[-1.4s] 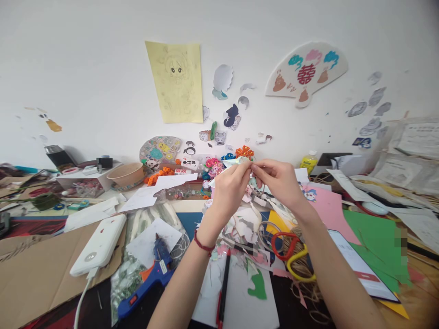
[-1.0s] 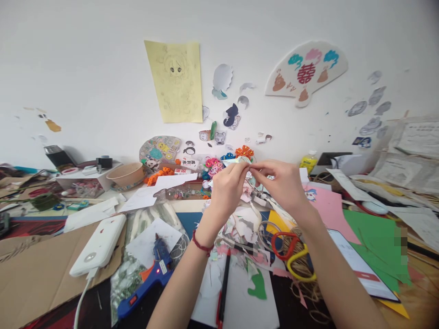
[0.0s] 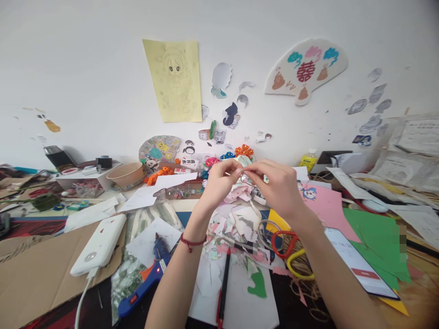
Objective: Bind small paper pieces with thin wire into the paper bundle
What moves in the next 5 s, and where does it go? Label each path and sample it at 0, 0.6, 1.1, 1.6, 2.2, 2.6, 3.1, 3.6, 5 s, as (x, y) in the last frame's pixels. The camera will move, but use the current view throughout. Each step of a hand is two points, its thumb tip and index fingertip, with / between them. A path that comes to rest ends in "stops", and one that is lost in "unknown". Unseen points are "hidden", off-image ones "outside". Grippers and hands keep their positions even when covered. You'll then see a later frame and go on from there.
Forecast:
thin wire: (244, 170) (239, 167) (240, 169) (244, 173) (245, 176) (245, 174) (250, 174) (247, 174) (254, 165)
small white paper piece: (243, 170) (238, 167) (239, 170) (242, 173) (244, 175) (244, 174) (248, 170) (241, 166) (243, 159)
left hand: (244, 171)/(242, 175) (241, 166)/(238, 173) (242, 170)/(240, 174) (242, 174)/(239, 176) (241, 172)/(240, 178) (241, 167)/(242, 171) (249, 170)/(245, 178) (245, 165)/(239, 173) (244, 159)/(240, 167)
right hand: (249, 171)/(245, 174) (246, 172)/(240, 169) (246, 173)/(240, 174) (246, 176)/(245, 181) (249, 177)/(249, 183) (248, 175)/(251, 181) (250, 176)/(259, 188) (245, 176)/(247, 180) (259, 165)/(268, 172)

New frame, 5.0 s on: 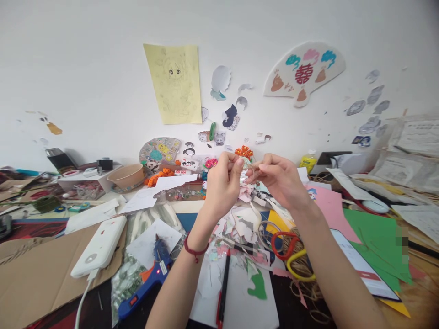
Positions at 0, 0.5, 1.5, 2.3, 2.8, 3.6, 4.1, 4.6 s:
thin wire: (252, 166) (252, 166) (252, 165) (257, 159) (259, 157) (245, 166) (247, 162) (254, 161)
small white paper piece: (242, 161) (243, 161) (244, 161) (242, 159) (241, 157) (238, 159) (244, 159) (253, 161)
left hand: (242, 161)/(239, 168) (247, 163)/(243, 168) (245, 160)/(241, 168) (243, 159)/(240, 166) (244, 155)/(233, 152) (238, 156)/(238, 167) (246, 159)/(243, 163) (255, 164)/(251, 167)
right hand: (257, 166)/(266, 174) (246, 176)/(247, 163) (252, 168)/(253, 168) (255, 162)/(251, 167) (257, 159)/(257, 160) (247, 167)/(245, 167) (248, 165)/(244, 167) (255, 163)/(252, 162)

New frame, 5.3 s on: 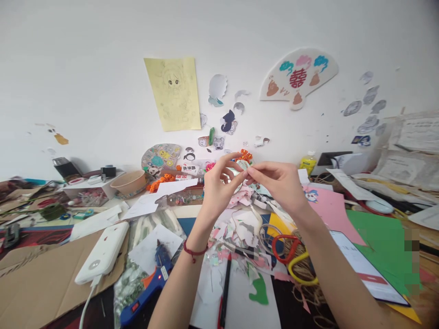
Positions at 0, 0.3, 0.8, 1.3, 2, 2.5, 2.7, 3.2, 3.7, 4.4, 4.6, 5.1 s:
small white paper piece: (247, 170) (247, 169) (249, 169) (246, 171) (245, 168) (244, 169) (244, 168) (245, 168) (244, 168) (243, 165) (238, 164) (233, 163)
left hand: (249, 172)/(243, 158) (247, 172)/(246, 171) (249, 174)/(251, 174) (246, 175)/(247, 176) (244, 170)/(242, 173) (242, 170)/(243, 175) (243, 171)/(244, 175) (242, 173)/(246, 175) (243, 171)/(245, 171) (242, 166)/(239, 169) (239, 164)/(236, 168) (234, 162)/(232, 166)

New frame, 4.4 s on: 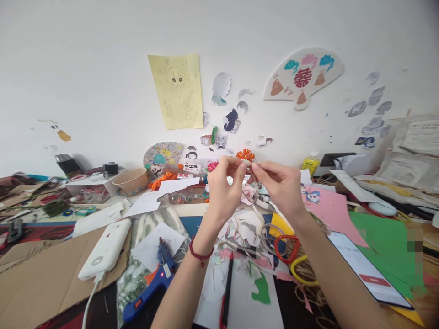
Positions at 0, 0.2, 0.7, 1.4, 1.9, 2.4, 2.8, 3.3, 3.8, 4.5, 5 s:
thin wire: (252, 164) (253, 164) (254, 164) (256, 165) (258, 167) (254, 167) (252, 168) (257, 167) (266, 170) (252, 164) (244, 168)
small white paper piece: (248, 164) (244, 163) (238, 162) hidden hidden (252, 165) (249, 165) (256, 168) (262, 170) (250, 164) (235, 162)
left hand: (248, 165)/(245, 168) (245, 163)/(242, 167) (240, 161)/(237, 165) (254, 172)/(254, 170) (256, 167)/(256, 165) (252, 165)/(249, 167) (246, 164)/(244, 165) (260, 169)/(257, 173) (264, 174)/(260, 183) (251, 164)/(254, 168) (235, 159)/(235, 171)
right hand: (252, 167)/(246, 170) (253, 167)/(248, 171) (254, 166)/(250, 169) (256, 163)/(250, 169) (259, 164)/(250, 173) (254, 168)/(249, 169) (250, 171)/(254, 163) (259, 166)/(259, 168) (267, 167)/(269, 170) (251, 168)/(248, 158) (248, 168)/(251, 180)

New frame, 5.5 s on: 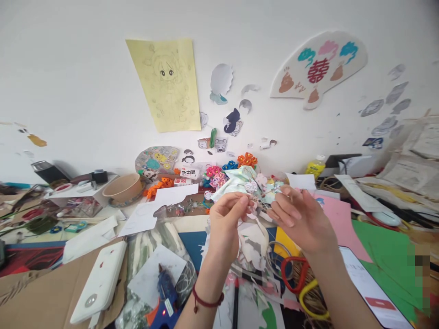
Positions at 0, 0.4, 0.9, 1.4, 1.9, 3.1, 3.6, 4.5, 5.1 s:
thin wire: (265, 203) (272, 206) (271, 200) (273, 203) (270, 203) (239, 189) (237, 188) (238, 205) (236, 202)
small white paper piece: (249, 198) (264, 208) (257, 200) (258, 203) (257, 202) (236, 202) (234, 199) (236, 206) (235, 200)
left hand: (249, 198)/(247, 200) (266, 210)/(262, 207) (258, 199)/(256, 214) (263, 202)/(248, 220) (258, 201)/(247, 218) (235, 203)/(241, 210) (233, 200)/(233, 208) (235, 203)/(236, 212) (234, 198)/(232, 218)
right hand: (301, 189)/(285, 198) (296, 191)/(280, 191) (292, 192)/(276, 197) (308, 189)/(295, 212) (297, 187)/(290, 204) (245, 177)/(238, 183) (242, 183)/(239, 175) (239, 206)/(240, 208) (240, 206)/(239, 208)

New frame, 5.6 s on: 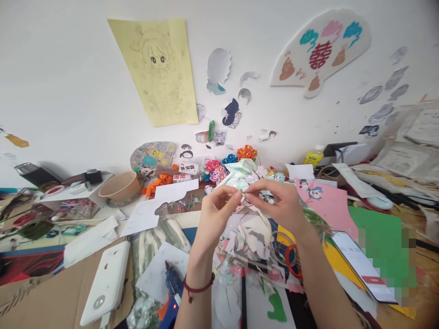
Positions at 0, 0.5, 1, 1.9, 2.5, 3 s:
thin wire: (245, 194) (245, 191) (261, 213) (272, 305) (257, 259) (283, 233)
small white paper piece: (243, 195) (243, 196) (257, 218) (269, 316) (234, 275) (230, 267)
left hand: (243, 193)/(241, 197) (243, 193)/(243, 198) (254, 216)/(251, 219) (261, 316)/outside (235, 278)/(236, 291) (230, 277)/(228, 274)
right hand: (248, 195)/(248, 196) (246, 192)/(245, 195) (266, 213)/(265, 215) (274, 319)/(272, 302) (261, 260)/(259, 256) (287, 234)/(284, 231)

